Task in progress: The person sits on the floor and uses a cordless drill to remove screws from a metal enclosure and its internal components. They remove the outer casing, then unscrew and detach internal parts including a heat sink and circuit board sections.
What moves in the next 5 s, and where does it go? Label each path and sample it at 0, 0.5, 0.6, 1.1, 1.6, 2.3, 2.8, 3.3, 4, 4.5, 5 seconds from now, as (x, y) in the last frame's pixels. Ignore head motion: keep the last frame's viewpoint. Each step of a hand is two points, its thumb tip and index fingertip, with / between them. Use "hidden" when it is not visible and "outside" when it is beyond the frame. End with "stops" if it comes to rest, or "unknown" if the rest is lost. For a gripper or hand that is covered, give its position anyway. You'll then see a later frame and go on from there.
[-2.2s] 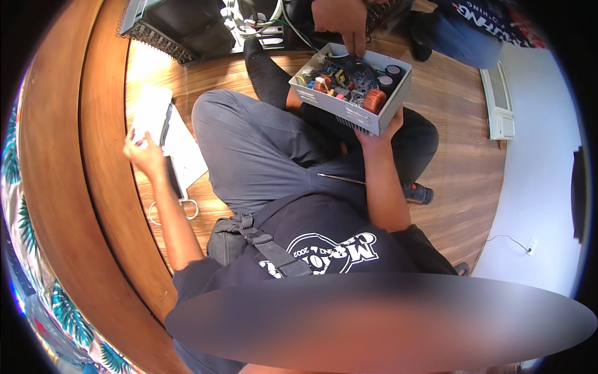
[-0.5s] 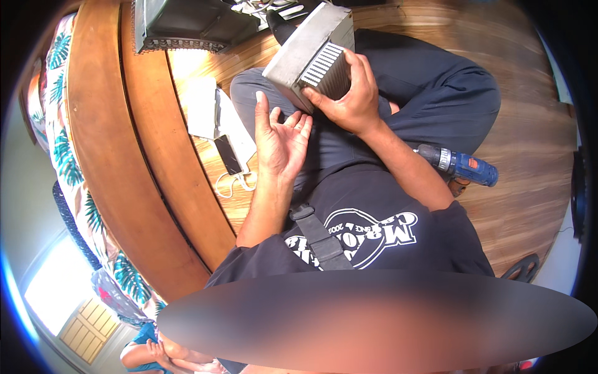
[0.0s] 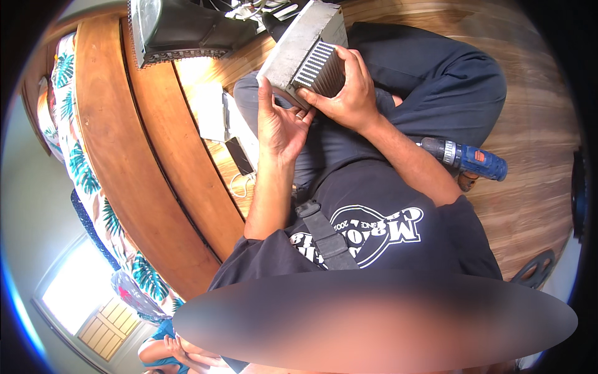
blue and orange cordless drill: (472, 161) (472, 161) (472, 161) (465, 170) (449, 181) (450, 181) (451, 171) (408, 181) (413, 162) stops
left hand: (256, 82)/(289, 76) (275, 71)/(290, 77) (276, 69)/(291, 77) (269, 64)/(283, 78) (266, 61)/(283, 73) (266, 63)/(285, 70) (257, 69)/(286, 76) (271, 77)/(267, 86) (286, 92)/(265, 66) (296, 92)/(266, 67) (298, 90)/(266, 66)
right hand: (302, 93)/(333, 48) (302, 92)/(333, 44) (304, 89)/(337, 40) (499, 154)/(502, 166) (452, 193)/(449, 182) (440, 193)/(438, 188) (432, 179)/(445, 160) (401, 169)/(404, 149) (389, 167)/(395, 154) (385, 166)/(392, 152) (384, 166)/(392, 152)

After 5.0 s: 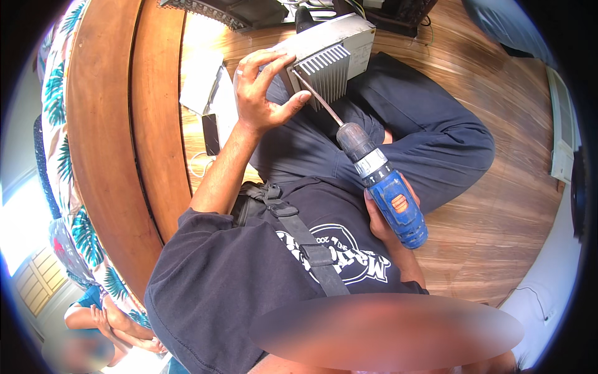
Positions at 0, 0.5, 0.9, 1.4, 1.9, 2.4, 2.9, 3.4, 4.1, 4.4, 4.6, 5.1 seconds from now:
blue and orange cordless drill: (389, 194) (387, 194) (384, 197) (384, 196) (384, 196) (386, 196) (403, 201) (450, 152) (452, 145) (455, 144) (454, 142) (459, 127)
left hand: (311, 93)/(292, 57) (286, 84)/(292, 59) (279, 87)/(290, 59) (279, 87)/(289, 60) (285, 78)/(287, 59) (289, 74)/(287, 66) (292, 74)/(289, 68) (279, 67)/(274, 66) (277, 66)/(279, 62) (280, 63)/(280, 59) (282, 66)/(280, 63) (286, 77)/(283, 77)
right hand: (365, 192)/(378, 182) (363, 193)/(375, 182) (361, 194)/(373, 185) (360, 193)/(373, 184) (360, 194)/(371, 185) (360, 194)/(372, 183) (374, 203)/(384, 193) (437, 148)/(432, 142) (437, 141)/(434, 133) (439, 139)/(433, 135) (439, 138)/(434, 132) (447, 121)/(438, 123)

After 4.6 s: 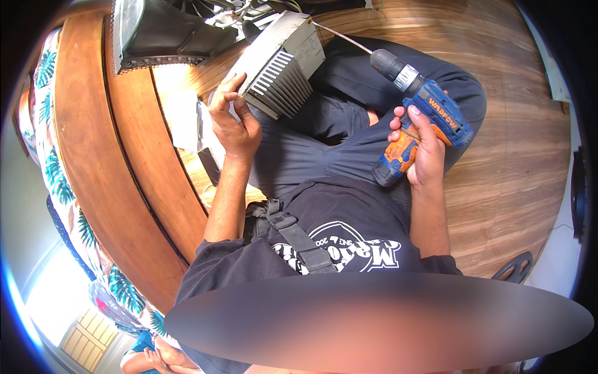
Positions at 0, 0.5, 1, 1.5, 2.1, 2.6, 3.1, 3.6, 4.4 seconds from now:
blue and orange cordless drill: (431, 106) (431, 87) (431, 85) (433, 83) (436, 86) (476, 113) (478, 120) (478, 127) (480, 127)
left hand: (239, 94)/(234, 93) (247, 102)/(243, 104) (250, 109)/(245, 112) (257, 112)/(249, 114) (254, 107)/(249, 109) (259, 101)/(257, 99) (333, 52)/(337, 42) (329, 23)/(326, 18) (332, 36)/(325, 36)
right hand: (413, 107)/(407, 102) (415, 87)/(408, 91) (416, 83)/(409, 87) (419, 82)/(411, 91) (418, 83)/(410, 89) (468, 116)/(459, 110) (470, 126)/(458, 121) (471, 130)/(453, 127) (474, 131)/(455, 127)

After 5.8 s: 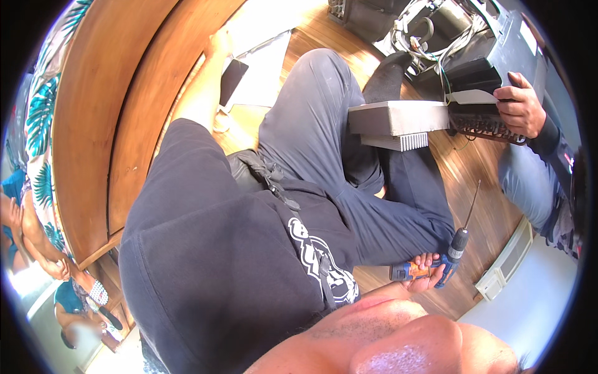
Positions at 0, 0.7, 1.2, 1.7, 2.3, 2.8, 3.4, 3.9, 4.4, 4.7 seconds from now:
gray metal enclosure with heat sink: (397, 123) (410, 118) (403, 101) (395, 98) (393, 99) (392, 99) (392, 101) (391, 102) (390, 112) (389, 111)
blue and orange cordless drill: (447, 266) (442, 265) (441, 264) (398, 226) (378, 229) (382, 228) (380, 224) (400, 222) (394, 223) (393, 222)
left hand: (231, 37)/(227, 34) (381, 153)/(410, 121) (393, 114)/(395, 73) (394, 104)/(389, 58) (393, 95)/(388, 57) (392, 94)/(390, 55) (389, 92)/(386, 56) (392, 91)/(386, 56) (398, 93)/(386, 56) (398, 90)/(383, 56)
right hand: (445, 267)/(437, 258) (440, 264)/(433, 254) (436, 261)/(429, 251) (387, 226)/(379, 221) (357, 224)/(364, 218) (360, 221)/(366, 216) (356, 217)/(364, 215) (387, 216)/(384, 207) (379, 217)/(375, 210) (372, 214)/(370, 211)

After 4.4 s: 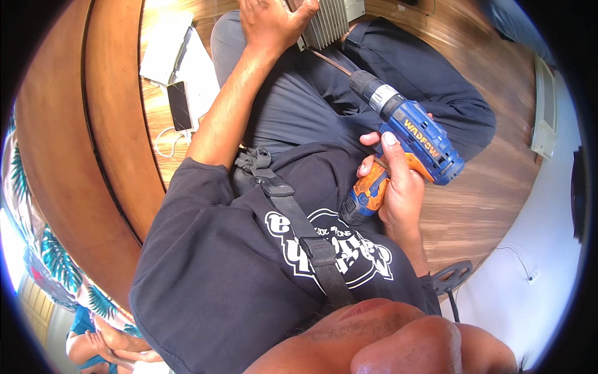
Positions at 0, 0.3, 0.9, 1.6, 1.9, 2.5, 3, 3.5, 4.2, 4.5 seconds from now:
gray metal enclosure with heat sink: (327, 19) (324, 19) (325, 13) (325, 14) (325, 13) (324, 13) (322, 20) (321, 29) stops
blue and orange cordless drill: (411, 134) (409, 134) (407, 132) (409, 130) (411, 128) (417, 129) (461, 160) (437, 152) (438, 144) (440, 146)
left hand: outside outside outside outside outside outside (308, 40)/outside (290, 12)/outside (307, 36)/outside (300, 46)/outside
right hand: (390, 137)/(382, 130) (378, 139)/(376, 135) (374, 136)/(372, 141) (376, 133)/(375, 139) (378, 132)/(376, 140) (387, 133)/(386, 121) (435, 163)/(447, 136) (408, 158)/(426, 114) (408, 154)/(423, 113) (411, 157)/(426, 117)

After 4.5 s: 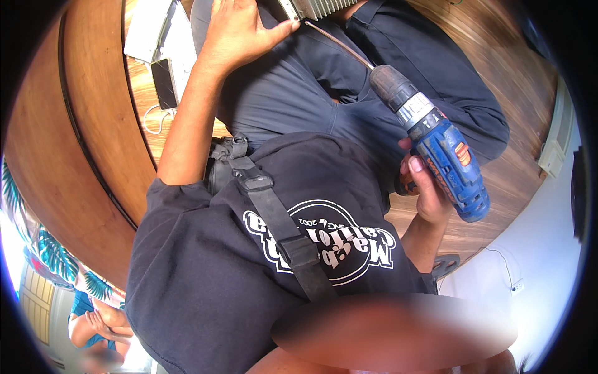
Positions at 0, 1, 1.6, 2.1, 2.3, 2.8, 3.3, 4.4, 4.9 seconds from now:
gray metal enclosure with heat sink: (316, 7) (317, 9) (313, 8) (313, 8) (313, 8) (313, 8) (320, 14) (320, 9) outside
blue and orange cordless drill: (443, 154) (439, 146) (460, 160) (467, 168) (464, 168) (463, 172) (446, 167) (416, 195) (426, 213)
left hand: (291, 21)/outside outside outside (266, 22)/(277, 32) (271, 24)/(279, 37) (227, 7)/(238, 30) outside outside outside
right hand: (408, 161)/(432, 118) (399, 152)/(423, 108) (420, 166)/(445, 119) (439, 184)/(440, 137) (440, 183)/(440, 137) (431, 183)/(438, 136) (407, 164)/(435, 120) (382, 187)/(410, 154) (374, 200)/(399, 181)

